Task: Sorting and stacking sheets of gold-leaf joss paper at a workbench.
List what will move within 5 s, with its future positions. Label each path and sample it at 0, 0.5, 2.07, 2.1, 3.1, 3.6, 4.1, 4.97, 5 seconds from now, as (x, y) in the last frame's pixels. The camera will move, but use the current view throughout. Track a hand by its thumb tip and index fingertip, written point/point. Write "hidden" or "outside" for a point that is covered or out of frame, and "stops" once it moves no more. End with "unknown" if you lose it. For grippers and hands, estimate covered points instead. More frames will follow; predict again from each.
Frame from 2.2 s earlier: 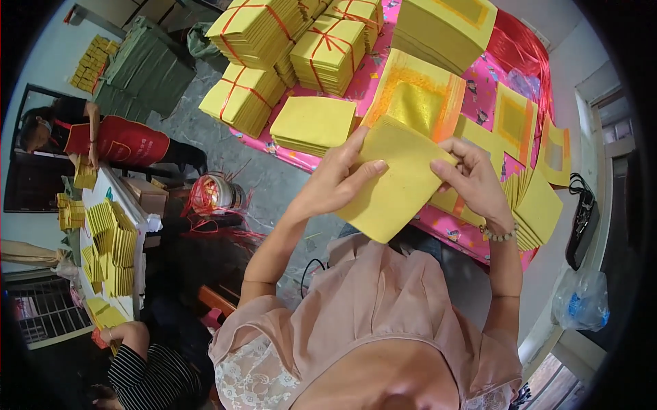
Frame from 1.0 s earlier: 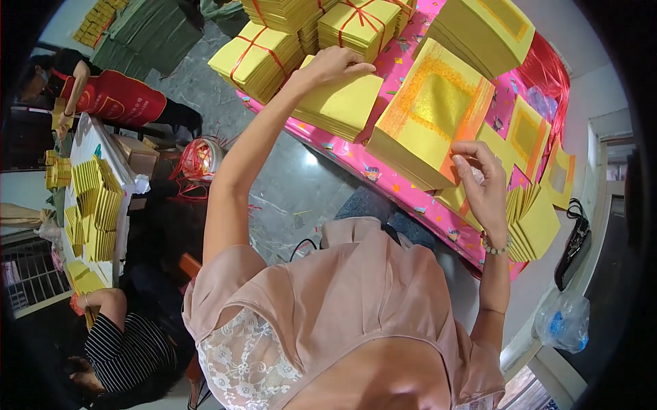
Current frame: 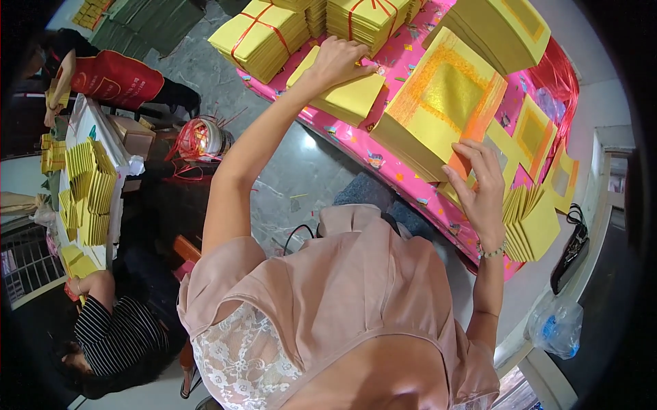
bunch of yellow gold-leaf joss paper: (342, 84) (349, 73) stops
bunch of yellow gold-leaf joss paper: (448, 97) (448, 97) (451, 95) (451, 95) (449, 110) (453, 113) (459, 99) (483, 109) (481, 106)
left hand: (375, 69)/(363, 56) (369, 101)/(356, 65) (429, 148)/(437, 127) (428, 147)/(437, 125) (424, 141)/(451, 132) (421, 146)/(455, 116) (447, 110)/(441, 106) (450, 109)/(438, 67) (450, 102)/(436, 51)

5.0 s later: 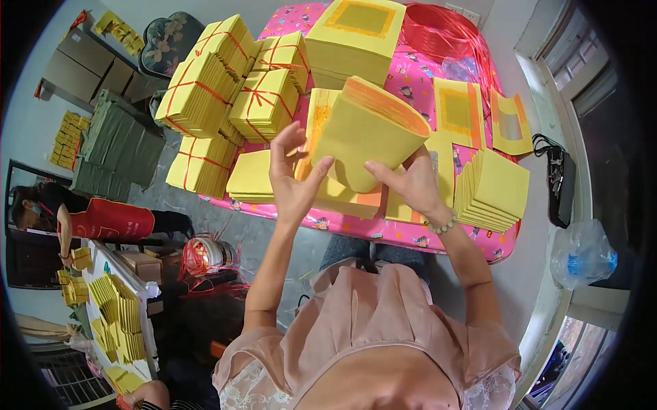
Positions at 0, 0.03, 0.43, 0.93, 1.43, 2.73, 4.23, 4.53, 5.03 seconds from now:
bunch of yellow gold-leaf joss paper: (368, 135) (364, 135) (360, 140) (374, 145) (380, 148) (382, 180) (357, 189) (351, 188) (330, 178)
left hand: (332, 159)/(309, 132) (328, 154)/(298, 123) (352, 159)/(333, 124) (354, 138)/(355, 118) (356, 122)/(363, 116) (357, 170)/(352, 151) (335, 173)/(333, 146) (329, 173)/(327, 148) (305, 166)/(306, 149)
right hand: (370, 163)/(376, 133) (370, 164)/(378, 132) (366, 168)/(375, 125) (386, 158)/(384, 131) (397, 149)/(386, 135) (405, 154)/(392, 146) (381, 196)/(401, 212) (373, 207)/(402, 216) (362, 215)/(384, 221)

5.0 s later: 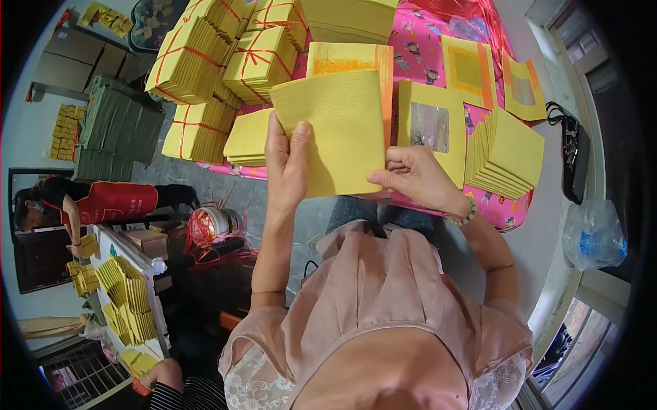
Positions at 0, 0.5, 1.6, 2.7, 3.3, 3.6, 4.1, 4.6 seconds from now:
bunch of yellow gold-leaf joss paper: (334, 133) (279, 138) (252, 135) (257, 147) (253, 136) stops
bunch of yellow gold-leaf joss paper: (351, 60) (351, 60) (351, 60) (351, 60) (351, 60) (351, 60) (339, 101) (342, 99)
left hand: (304, 120)/(305, 103) (258, 132)/(255, 114) (266, 94)/(266, 95) (288, 104)/(276, 100) (291, 130)/(278, 110) (293, 134)/(278, 111) (281, 124)/(269, 106) (327, 154)/(324, 114)
right hand: (370, 173)/(393, 180) (348, 182)/(358, 180) (354, 130)/(349, 114) (378, 128)/(373, 122) (382, 155)/(380, 131) (383, 157)/(383, 137) (380, 144)/(381, 139) (380, 143)/(381, 139)

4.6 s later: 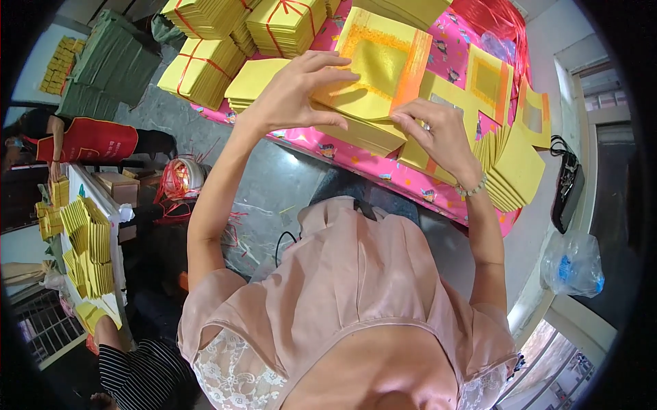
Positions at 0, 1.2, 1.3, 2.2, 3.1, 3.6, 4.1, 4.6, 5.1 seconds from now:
bunch of yellow gold-leaf joss paper: (375, 67) (381, 77) (383, 83) (382, 85) (374, 67) (377, 66) (407, 61) (418, 86) (421, 90)
left hand: (345, 116)/(353, 75) (355, 118)/(367, 68) (351, 113)/(375, 82) (367, 110)/(380, 96) (363, 67)/(331, 29) (379, 77)/(377, 15) (405, 50)/(398, 37) (414, 66)/(406, 43) (412, 76)/(403, 54)
right hand: (401, 120)/(402, 116) (422, 128)/(394, 97) (422, 129)/(394, 102) (418, 121)/(407, 102) (408, 76)/(422, 77) (408, 81)/(422, 78) (436, 85)/(437, 56) (431, 88)/(432, 67) (433, 93)/(437, 71)

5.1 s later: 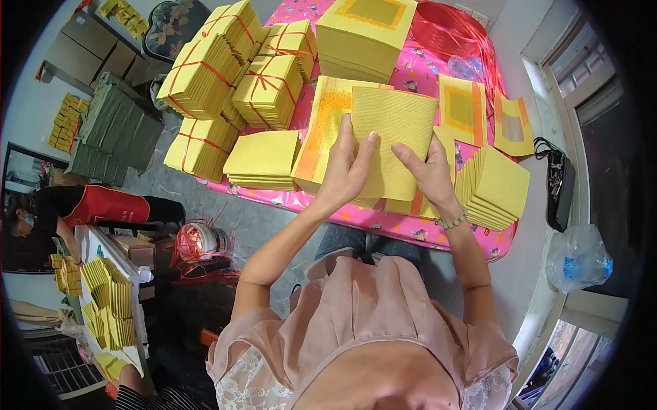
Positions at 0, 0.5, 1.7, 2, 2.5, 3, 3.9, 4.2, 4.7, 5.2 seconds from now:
bunch of yellow gold-leaf joss paper: (390, 141) (389, 139) (392, 138) (386, 127) (388, 131) (384, 145) (364, 186) (363, 196) (365, 205) (358, 192)
left hand: (374, 135)/(365, 114) (378, 118)/(377, 108) (380, 118)/(382, 116) (365, 133)/(359, 113) (363, 142)/(358, 121) (355, 154)/(344, 129) (341, 188)/(335, 164) (336, 199)/(335, 176) (335, 208)/(333, 193) (325, 200)/(324, 188)
right hand: (396, 145)/(399, 121) (405, 122)/(396, 117) (407, 122)/(398, 119) (397, 138)/(397, 117) (395, 150)/(394, 130) (411, 142)/(405, 135) (392, 172)/(401, 181) (387, 198)/(384, 200) (383, 225)/(379, 219) (383, 229)/(380, 224)

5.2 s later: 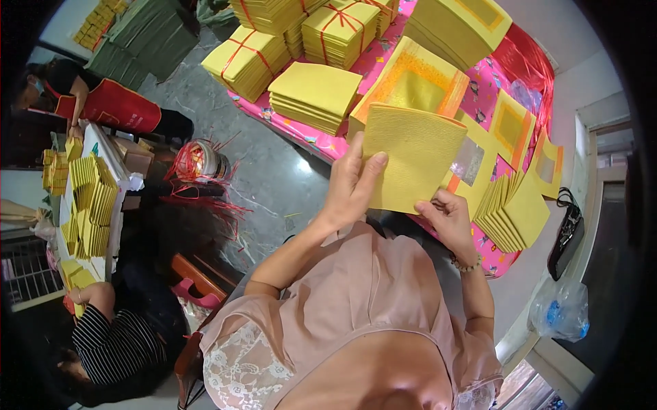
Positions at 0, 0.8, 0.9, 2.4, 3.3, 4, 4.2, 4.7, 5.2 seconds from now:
bunch of yellow gold-leaf joss paper: (411, 159) (290, 80) (292, 76) (309, 86) (318, 84) (336, 85) stops
bunch of yellow gold-leaf joss paper: (416, 87) (416, 87) (416, 87) (416, 87) (416, 87) (416, 87) (419, 98) (424, 96) (436, 95)
left hand: (382, 154)/(382, 141) (285, 90)/(293, 75) (283, 82)/(290, 68) (328, 87)/(339, 85) (326, 82)/(330, 66) (326, 96)/(326, 72) (323, 91)/(323, 72) (352, 83)/(354, 64) (417, 154)/(423, 110)
right hand: (417, 205)/(414, 200) (433, 171)/(428, 158) (437, 169)/(433, 157) (445, 168)/(440, 160) (438, 171)/(444, 158) (431, 160)/(433, 156) (429, 157)/(429, 153) (431, 154)/(432, 152) (440, 146)/(440, 142)

